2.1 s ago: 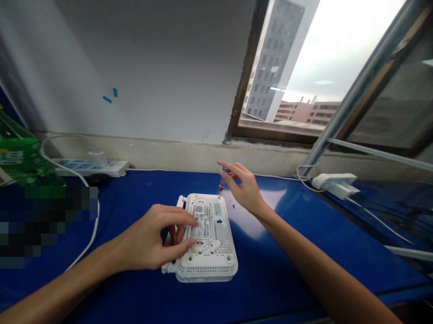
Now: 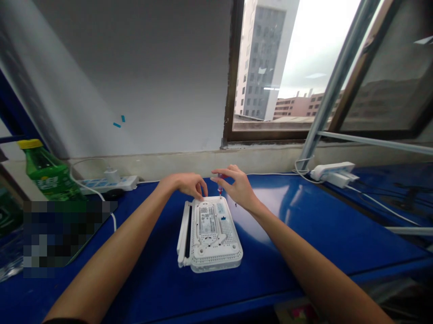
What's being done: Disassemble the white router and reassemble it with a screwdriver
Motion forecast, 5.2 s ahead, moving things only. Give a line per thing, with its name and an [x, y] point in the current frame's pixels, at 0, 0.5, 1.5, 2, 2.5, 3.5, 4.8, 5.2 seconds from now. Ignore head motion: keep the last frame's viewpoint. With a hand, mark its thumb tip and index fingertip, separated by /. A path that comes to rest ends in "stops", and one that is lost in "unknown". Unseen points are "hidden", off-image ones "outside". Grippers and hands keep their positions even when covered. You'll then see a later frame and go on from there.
right hand: [216, 176]/[212, 172] [219, 174]/[212, 169] [217, 178]/[214, 174] [216, 178]/[214, 172] [218, 177]/[214, 174] [216, 180]/[216, 173] [215, 185]/[215, 180] [212, 189]/[216, 181]

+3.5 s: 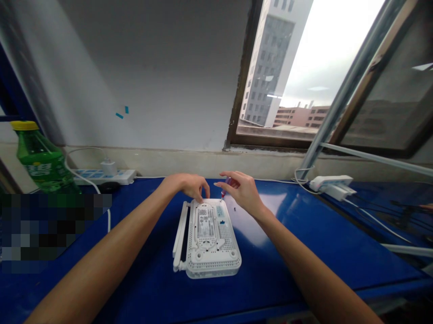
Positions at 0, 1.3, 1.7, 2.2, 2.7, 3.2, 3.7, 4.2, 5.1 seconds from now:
white router: [210, 238] [210, 237] [210, 237] [209, 236] [197, 221] [192, 219] stops
screwdriver with clear purple handle: [227, 186] [223, 187] [222, 186] [235, 179] [236, 184] [232, 182] [223, 188] stops
small black screw: [235, 209] [235, 209] [235, 209] [235, 209] [234, 209] [220, 207] hidden hidden hidden
left hand: [202, 204]/[207, 201] [201, 205]/[207, 202] [201, 204]/[207, 201] [201, 205]/[206, 200] [181, 204]/[186, 192] [195, 208]/[206, 188] [204, 215]/[198, 199] [208, 200]/[205, 193] [216, 183]/[215, 183]
right hand: [218, 182]/[218, 175] [217, 187]/[217, 182] [213, 191]/[218, 183] [225, 178]/[233, 174] [227, 184]/[235, 181] [225, 180]/[232, 176] [215, 195]/[218, 180] [219, 185]/[215, 175] [218, 186]/[213, 181]

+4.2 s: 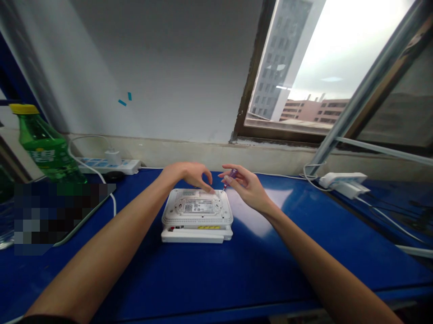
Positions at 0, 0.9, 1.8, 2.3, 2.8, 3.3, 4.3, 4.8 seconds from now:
left hand: [214, 193]/[211, 186] [223, 175]/[222, 175] [219, 161]/[217, 163] [209, 185]/[212, 186] [211, 175]/[212, 177] [208, 181]/[210, 179] [209, 179]/[209, 178] [201, 193]/[206, 190]
right hand: [227, 178]/[223, 167] [226, 179]/[220, 173] [226, 179]/[221, 162] [226, 178]/[227, 164] [219, 176]/[219, 164] [224, 173]/[218, 161] [220, 173]/[217, 166] [223, 170]/[221, 165]

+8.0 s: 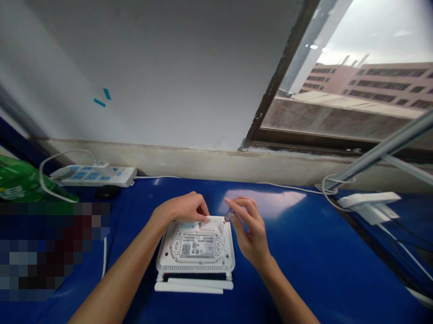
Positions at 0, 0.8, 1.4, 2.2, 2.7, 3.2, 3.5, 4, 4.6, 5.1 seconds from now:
white router: [196, 250] [196, 252] [200, 254] [199, 256] [200, 257] [199, 258] [198, 258] stops
screwdriver with clear purple handle: [229, 215] [235, 217] [237, 215] [236, 217] [233, 213] [232, 213] [230, 219] [228, 219] hidden hidden
left hand: [208, 223]/[210, 222] [212, 222]/[210, 226] [195, 269]/[202, 226] [194, 278]/[202, 222] [194, 279]/[202, 223] [194, 281]/[203, 224] [193, 283]/[202, 224] stops
right hand: [233, 215]/[227, 203] [231, 211]/[226, 205] [239, 209]/[229, 199] [235, 213]/[226, 200] [232, 215]/[225, 202] [228, 214]/[224, 206] [234, 217]/[236, 223] [233, 224]/[230, 224] [236, 222]/[234, 235] [231, 225]/[228, 224]

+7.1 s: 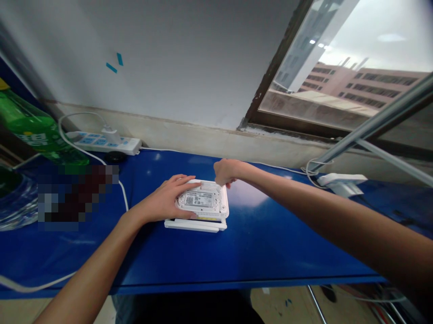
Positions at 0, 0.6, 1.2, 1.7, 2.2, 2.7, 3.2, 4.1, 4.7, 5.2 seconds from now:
white router: hidden [197, 203] [198, 203] [198, 204] [198, 204] [213, 191] [218, 186] [214, 186] [213, 186] [210, 184]
screwdriver with clear purple handle: hidden hidden hidden hidden [230, 174] [242, 179] [254, 184] [248, 181] [252, 188] [252, 183]
right hand: [226, 185]/[226, 187] [225, 189]/[222, 189] [226, 189]/[225, 188] [226, 184]/[227, 187] [231, 179]/[232, 181] [242, 172]/[236, 184] [241, 195]/[238, 180] [244, 184]/[237, 173] [249, 176]/[247, 179] [254, 173]/[250, 178]

